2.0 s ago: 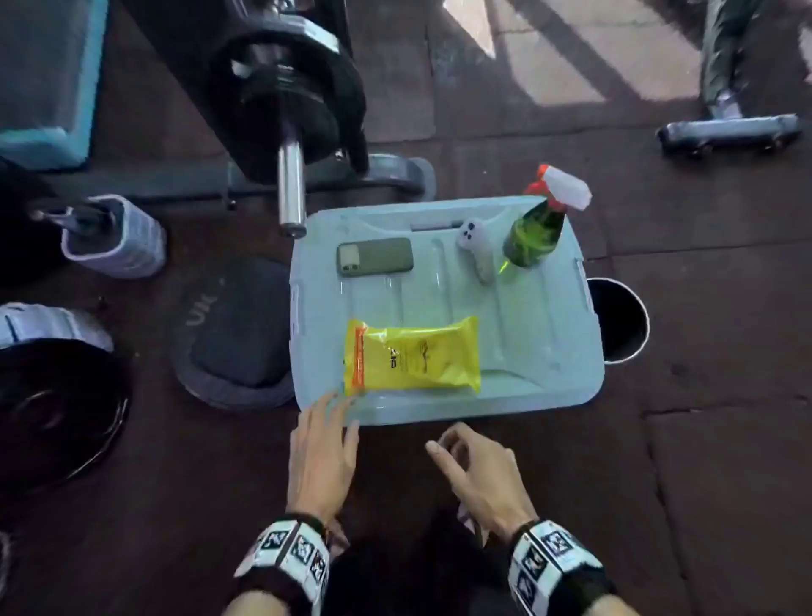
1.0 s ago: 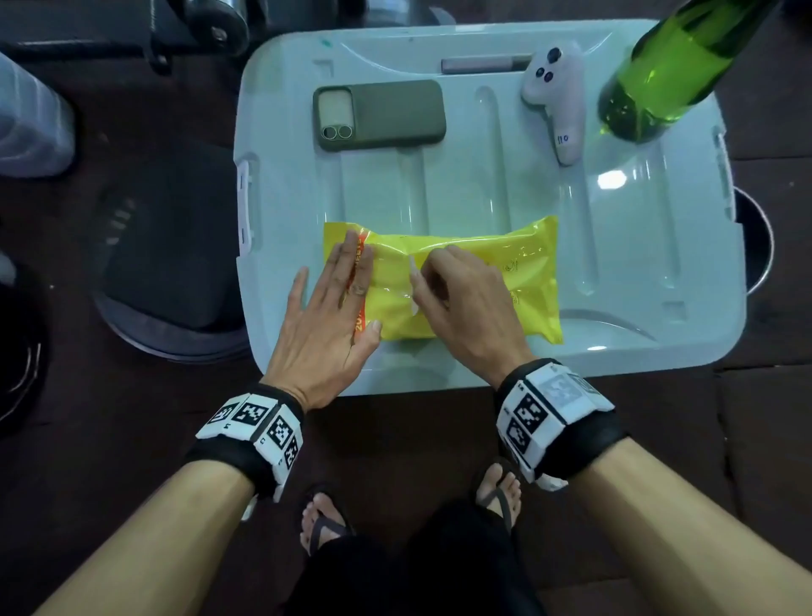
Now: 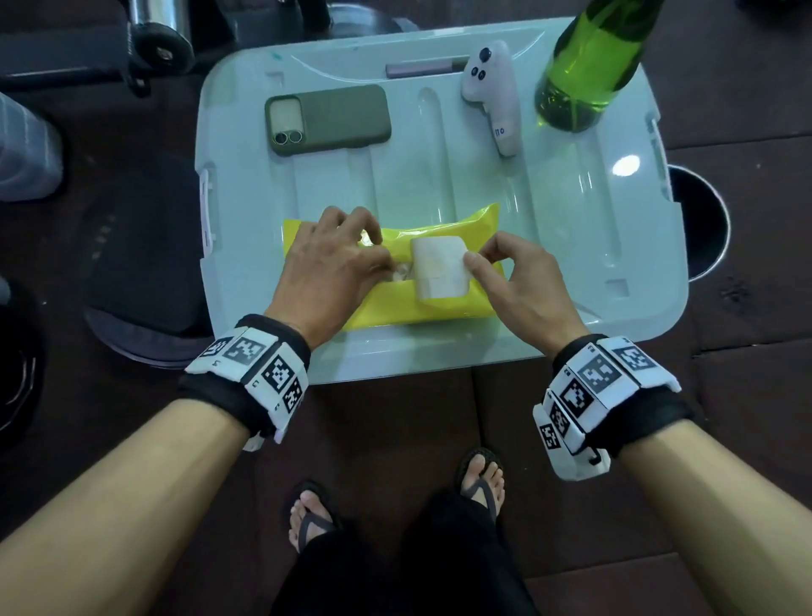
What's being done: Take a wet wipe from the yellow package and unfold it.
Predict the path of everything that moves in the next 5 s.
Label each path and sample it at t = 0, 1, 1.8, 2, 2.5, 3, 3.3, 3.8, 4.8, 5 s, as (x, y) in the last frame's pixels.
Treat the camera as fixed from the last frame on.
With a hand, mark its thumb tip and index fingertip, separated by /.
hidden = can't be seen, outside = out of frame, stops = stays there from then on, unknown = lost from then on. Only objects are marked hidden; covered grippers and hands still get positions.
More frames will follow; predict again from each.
white wet wipe: (400, 272) (329, 249) (196, 368) hidden hidden hidden hidden hidden hidden hidden
left hand: (398, 270)/(387, 273) (316, 243)/(312, 225) (123, 304)/(159, 318) unknown
right hand: (471, 253)/(480, 271) (386, 262)/(387, 251) (164, 329)/(191, 291) unknown

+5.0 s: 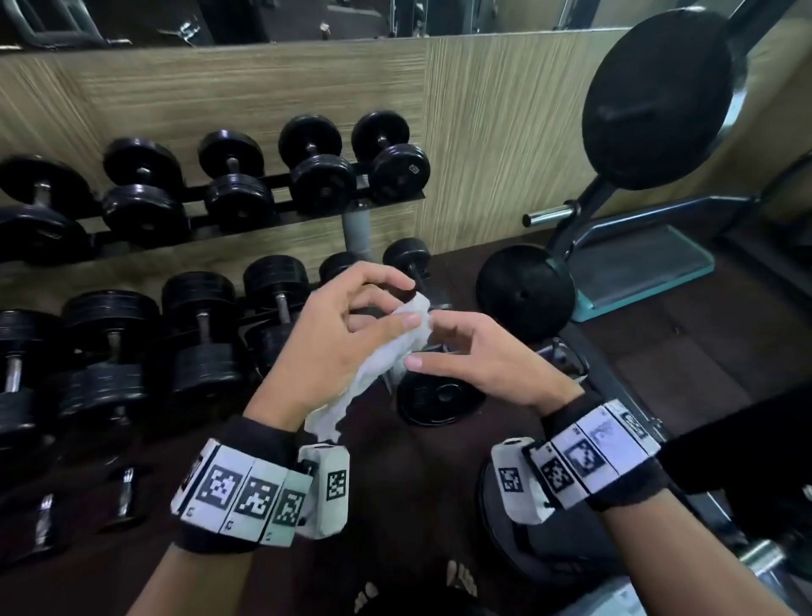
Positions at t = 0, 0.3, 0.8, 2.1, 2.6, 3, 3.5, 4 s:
white wet wipe: (378, 363) (413, 380) (399, 381) (402, 381) (393, 378) (391, 387) (377, 377) (391, 385)
left hand: (419, 314)/(412, 284) (396, 383)/(395, 366) (312, 346)/(348, 341) (346, 350)/(353, 357) (326, 348)/(343, 356) (345, 380)/(351, 368) (325, 372)/(326, 347) (334, 382)/(344, 365)
right hand: (406, 357)/(403, 340) (401, 327)/(405, 329) (444, 333)/(429, 333) (445, 355)/(442, 356) (441, 331)/(437, 352) (428, 356)/(426, 349) (431, 383)/(431, 323) (436, 369)/(430, 362)

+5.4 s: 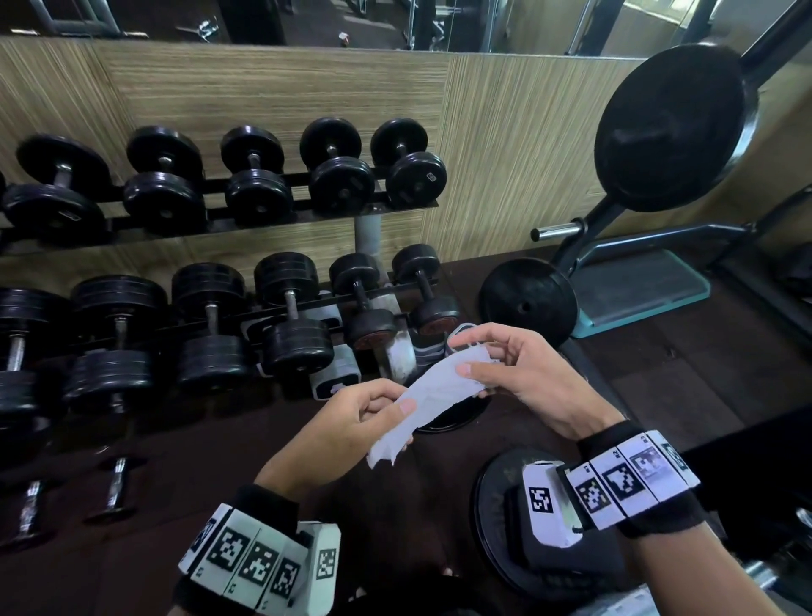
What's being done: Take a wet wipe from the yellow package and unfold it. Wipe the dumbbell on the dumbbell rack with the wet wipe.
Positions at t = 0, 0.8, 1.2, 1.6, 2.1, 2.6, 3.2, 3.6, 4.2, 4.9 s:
white wet wipe: (429, 398) (418, 325) (432, 230) (429, 200) (373, 170) (341, 156) (359, 150) (372, 151) (361, 137) (360, 123)
left hand: (412, 402)/(421, 412) (410, 318)/(416, 330) (419, 222)/(423, 219) (426, 195)/(429, 198) (366, 168)/(372, 175) (340, 162)/(348, 165) (353, 160)/(355, 166) (369, 153)/(371, 157) (355, 134)/(360, 139) (349, 118)/(354, 117)
right hand: (459, 369)/(451, 348) (440, 276)/(439, 254) (449, 208)/(441, 190) (439, 175)/(437, 154) (380, 156)/(372, 130) (350, 136)/(343, 127) (373, 133)/(366, 126) (377, 140)/(371, 133) (374, 140)/(363, 133) (367, 124)/(366, 121)

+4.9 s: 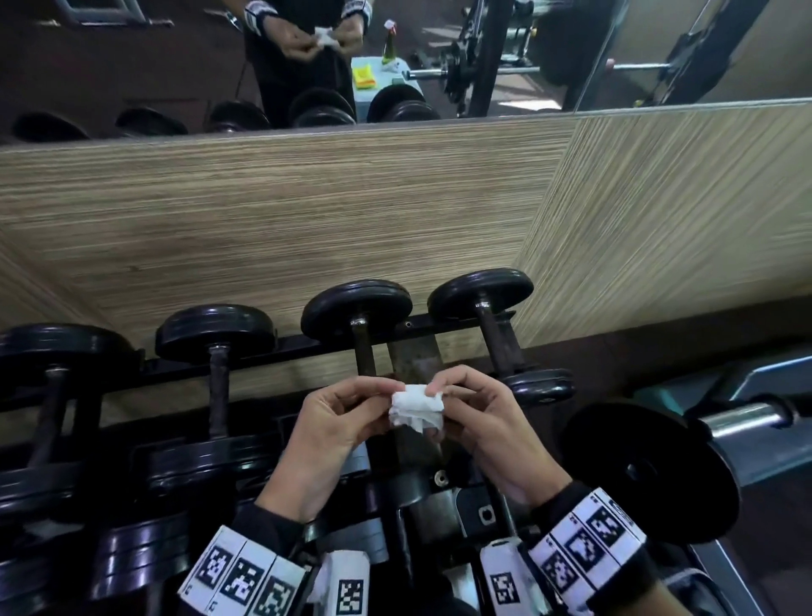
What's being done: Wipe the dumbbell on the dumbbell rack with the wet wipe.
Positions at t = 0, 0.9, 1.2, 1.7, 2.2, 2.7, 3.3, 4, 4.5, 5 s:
white wet wipe: (416, 406) (450, 386) (461, 373) (490, 369) (527, 369) (519, 368) (513, 372) (501, 373) (513, 369) (500, 358)
left hand: (391, 400)/(403, 390) (445, 396)/(446, 380) (459, 377)/(458, 368) (480, 374)/(468, 363) (417, 364)/(406, 380) (419, 364)/(409, 377) (415, 366)/(410, 381) (412, 367)/(409, 383) (411, 366)/(408, 382) (500, 356)/(486, 347)
right hand: (433, 397)/(430, 397) (458, 380)/(464, 364) (467, 383)/(457, 367) (487, 378)/(478, 370) (528, 372)/(538, 380) (518, 374)/(522, 381) (515, 373)/(518, 374) (500, 374)/(500, 376) (513, 374)/(522, 380) (503, 365)/(495, 358)

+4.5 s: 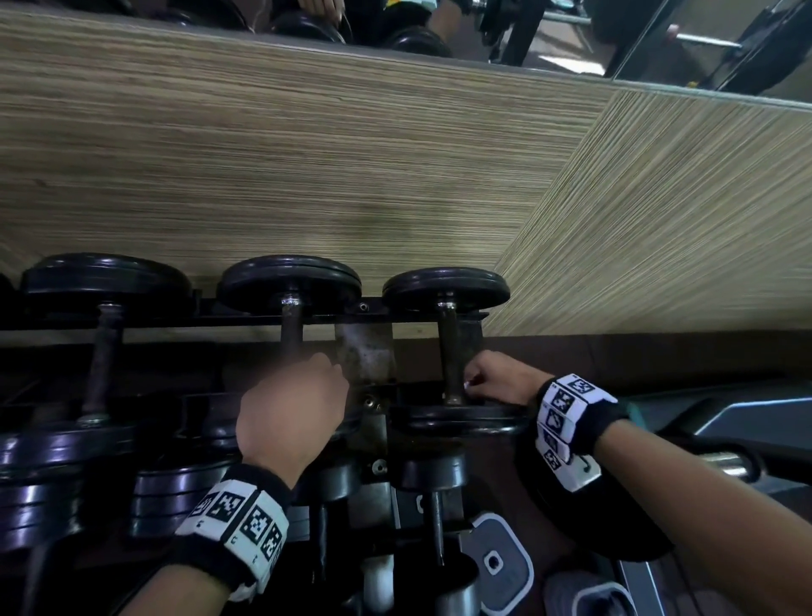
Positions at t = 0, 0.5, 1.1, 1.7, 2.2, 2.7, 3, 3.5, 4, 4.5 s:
white wet wipe: (467, 385) (444, 382) (438, 391) (438, 391) (440, 386) (425, 389) (438, 387) (466, 386) (470, 330) (464, 320)
left hand: (336, 373)/(328, 391) (443, 382)/(433, 363) (447, 392)/(439, 404) (444, 392)/(445, 401) (447, 393)/(450, 401) (422, 386)/(427, 397) (446, 391)/(451, 402) (466, 382)/(464, 382) (448, 354)/(454, 370) (437, 365)/(449, 376)
right hand: (466, 390)/(474, 399) (446, 391)/(440, 379) (509, 338)/(492, 356) (509, 348)/(494, 357) (507, 351)/(493, 356) (507, 352)/(493, 357) (508, 350)/(495, 357) (476, 355)/(467, 356) (472, 328)/(474, 334) (459, 320)/(450, 321)

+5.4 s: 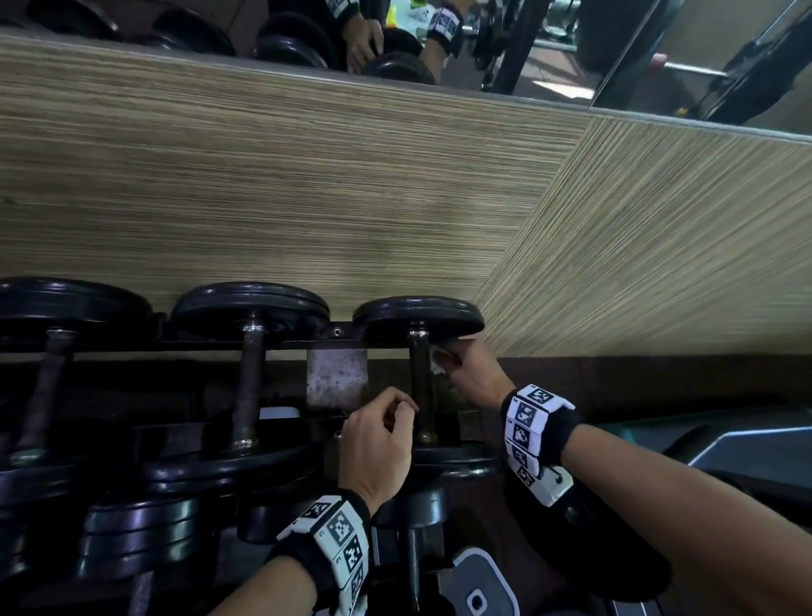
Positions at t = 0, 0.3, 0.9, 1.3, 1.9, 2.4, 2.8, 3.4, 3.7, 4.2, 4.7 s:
white wet wipe: (439, 359) (435, 350) (443, 344) (436, 346) (400, 367) (382, 355) (391, 346) (416, 340) (395, 353) (403, 344) (393, 343)
left hand: (403, 405)/(418, 418) (405, 405)/(418, 417) (405, 408)/(418, 419) (403, 407)/(418, 419) (409, 403)/(417, 402) (383, 354)/(378, 360) (403, 345)/(415, 346) (414, 346)/(420, 341) (385, 362)/(383, 365) (399, 339)/(409, 341) (386, 342)/(389, 347)
right hand: (437, 356)/(432, 358) (434, 347)/(424, 354) (451, 339)/(445, 345) (432, 347)/(423, 356) (406, 361)/(395, 361) (460, 384)/(452, 384) (467, 387)/(452, 395) (464, 391)/(449, 401) stops

